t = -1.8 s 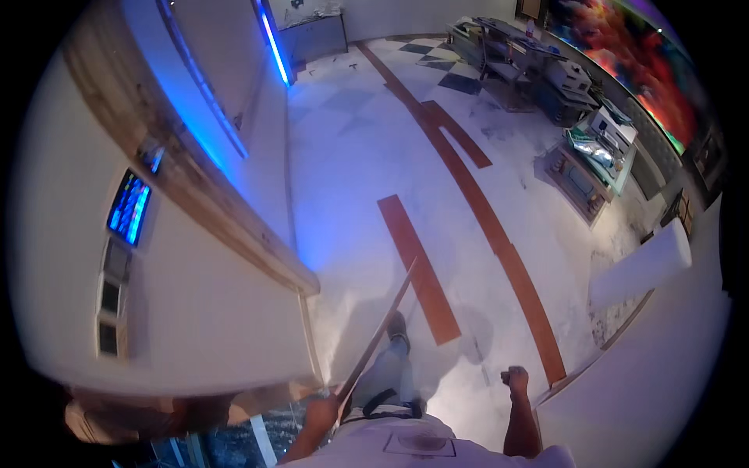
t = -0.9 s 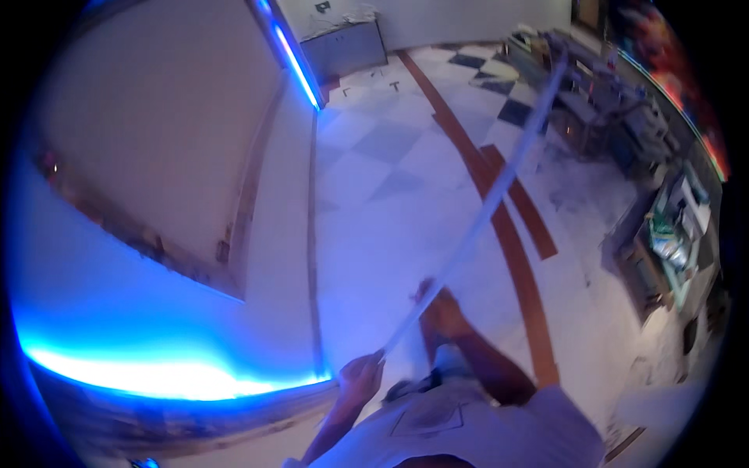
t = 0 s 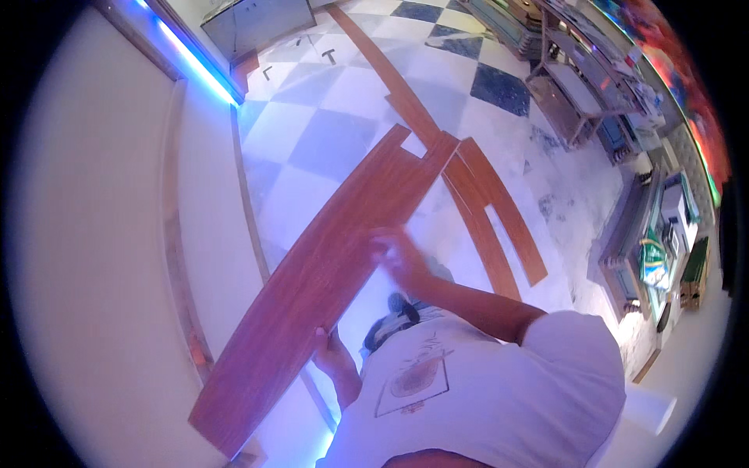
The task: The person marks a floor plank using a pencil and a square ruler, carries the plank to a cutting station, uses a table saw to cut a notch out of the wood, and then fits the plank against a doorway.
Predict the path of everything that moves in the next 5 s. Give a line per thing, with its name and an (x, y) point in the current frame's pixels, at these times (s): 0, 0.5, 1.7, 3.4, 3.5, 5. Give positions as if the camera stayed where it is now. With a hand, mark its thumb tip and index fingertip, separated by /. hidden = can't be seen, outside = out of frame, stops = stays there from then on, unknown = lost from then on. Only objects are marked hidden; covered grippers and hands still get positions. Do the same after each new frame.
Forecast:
notched wooden floor plank: (318, 278) (309, 155) (249, 107) (252, 134) (253, 136) (251, 130)
left hand: (320, 331)/(306, 320) (295, 201)/(289, 205) (246, 115)/(245, 125) (262, 156)/(261, 157) stops
right hand: (373, 258)/(372, 240) (378, 77)/(375, 85) (352, 53)/(355, 53) (256, 105)/(258, 105) stops

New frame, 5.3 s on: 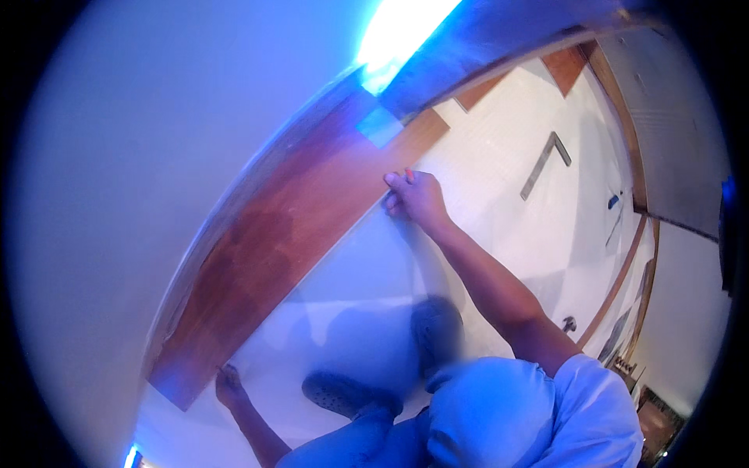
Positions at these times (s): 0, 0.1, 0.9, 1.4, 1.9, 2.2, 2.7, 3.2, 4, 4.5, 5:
notched wooden floor plank: (284, 228) (276, 230) (269, 233) (275, 225) (276, 218) (275, 216) (277, 216) (273, 224) (263, 241) (259, 243) (259, 248)
red pencil: (408, 174) (402, 175) (394, 176) (403, 169) (408, 163) (406, 164) (404, 162) (407, 162) (415, 162) stops
left hand: (219, 370)/(221, 365) (216, 371)/(218, 366) (211, 368)/(213, 364) (209, 366)/(211, 360) (212, 363)/(211, 358) (208, 360)/(209, 354) (208, 361)/(206, 351) (213, 360)/(214, 355) (212, 361)/(219, 359) stops
right hand: (390, 175)/(393, 192) (385, 175)/(388, 194) (381, 179)/(387, 205) (388, 169)/(385, 191) (394, 164)/(387, 185) (393, 164)/(387, 186) (392, 164)/(384, 183) (391, 164)/(388, 180) (395, 162)/(392, 179) stops

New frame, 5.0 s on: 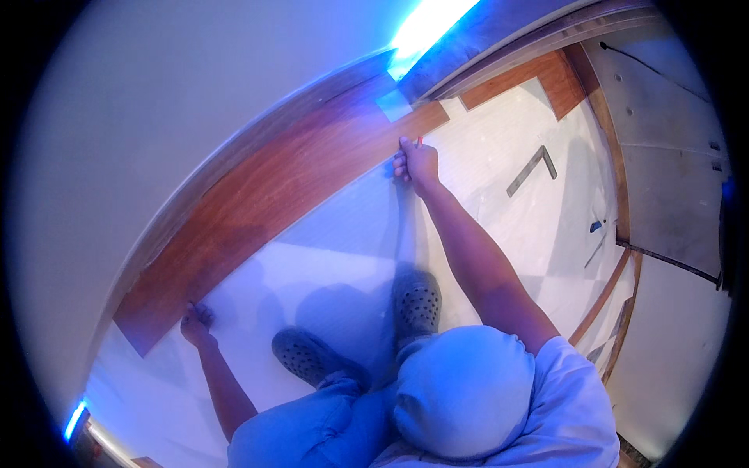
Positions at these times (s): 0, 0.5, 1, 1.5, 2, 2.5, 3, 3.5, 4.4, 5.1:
notched wooden floor plank: (263, 193) (254, 200) (265, 195) (267, 190) (280, 185) (283, 193) (290, 191) (286, 195) (286, 194) (281, 197)
red pencil: (419, 140) (420, 140) (437, 146) (403, 123) (396, 105) (396, 106) (396, 108) (392, 105) (396, 103) (393, 110)
left hand: (187, 302)/(196, 303) (189, 300)/(198, 307) (188, 298)/(188, 305) (207, 302)/(192, 311) (210, 300)/(192, 304) stops
right hand: (403, 137)/(399, 154) (404, 138)/(400, 154) (425, 138)/(408, 149) (396, 114)/(392, 114) (393, 96)/(400, 94) (393, 97)/(399, 96) (392, 99)/(399, 98) (392, 98)/(397, 97) (393, 98)/(400, 95) (388, 100)/(391, 98)

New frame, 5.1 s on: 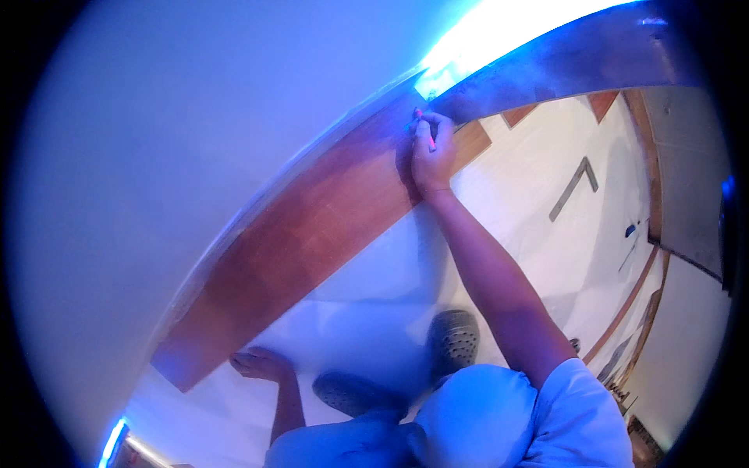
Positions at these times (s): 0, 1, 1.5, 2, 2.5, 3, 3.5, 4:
notched wooden floor plank: (307, 228) (285, 241) stops
red pencil: (427, 133) (432, 168) (436, 173) (438, 172) (435, 180) (434, 171) stops
left hand: (249, 347)/(230, 352) (407, 156)/(411, 126) (423, 127)/(437, 96) (426, 120)/(435, 92) (438, 116)/(448, 90) (439, 111)/(450, 95) (428, 108)/(442, 74) (427, 115)/(432, 90)
right hand: (421, 123)/(423, 118) (426, 175)/(424, 161) stops

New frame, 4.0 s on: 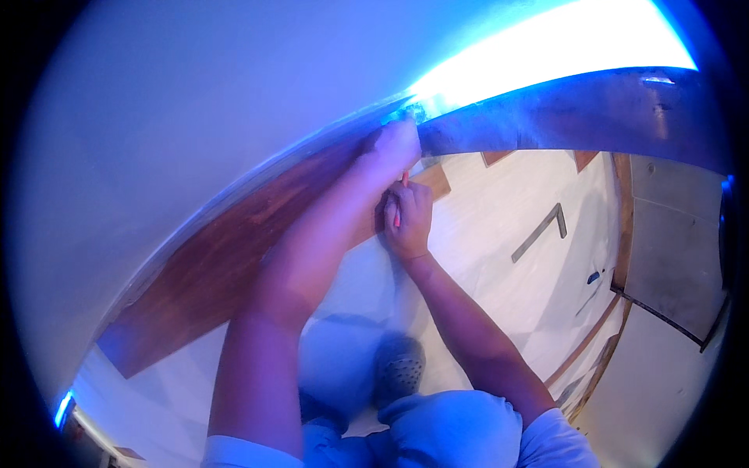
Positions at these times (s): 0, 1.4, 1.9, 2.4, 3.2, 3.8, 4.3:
red pencil: (400, 199) (398, 196) (392, 214) (398, 193) (398, 189) (395, 156) (387, 167)
left hand: (402, 138)/(412, 114) (385, 143)/(406, 122) (419, 111)/(402, 113) (387, 140)/(396, 113) (236, 311)/(235, 315) (211, 321)/(220, 329) (211, 322)/(220, 330)
right hand: (392, 199)/(393, 187) (389, 199)/(391, 186) (388, 198)/(388, 186) (389, 198)/(390, 185) (387, 187)/(390, 175) (389, 150)/(390, 145) (379, 156)/(380, 151)

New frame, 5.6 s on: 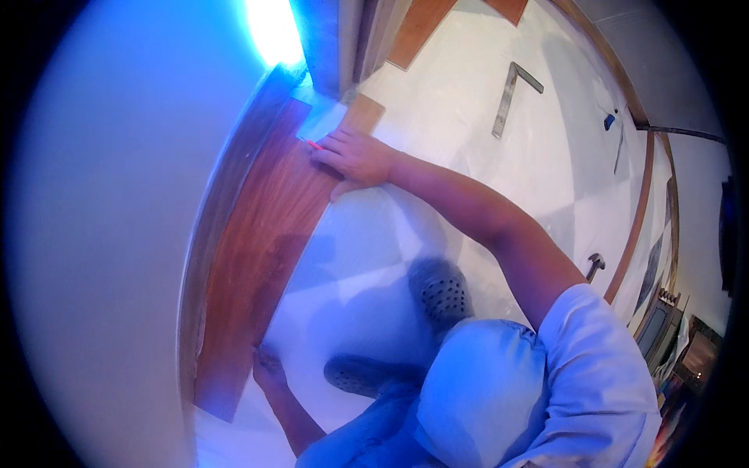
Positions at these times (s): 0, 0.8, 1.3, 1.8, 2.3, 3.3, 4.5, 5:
notched wooden floor plank: (263, 234) (262, 227) (259, 232) (261, 230) (263, 223) (268, 215) (286, 193) (293, 185)
red pencil: (314, 145) (324, 126) (327, 126) (324, 128) (322, 127) (314, 128) (506, 86) (500, 88)
metal square ruler: (508, 91) (508, 91) (508, 91) (508, 91) (508, 91) (508, 91) (506, 113) (499, 115)
left hand: (251, 349)/(255, 342) (254, 342)/(258, 337) (255, 339)/(259, 333) (253, 338)/(258, 335) (251, 339)/(255, 336) (254, 315)/(253, 315) (364, 172)/(360, 145) (361, 174)/(360, 146)
right hand: (339, 197)/(317, 154) (340, 178)/(321, 134) (341, 177)/(323, 133) (339, 176)/(325, 138) (338, 179)/(324, 138) (334, 180)/(321, 143) (521, 101)/(509, 87) (515, 102)/(506, 93)

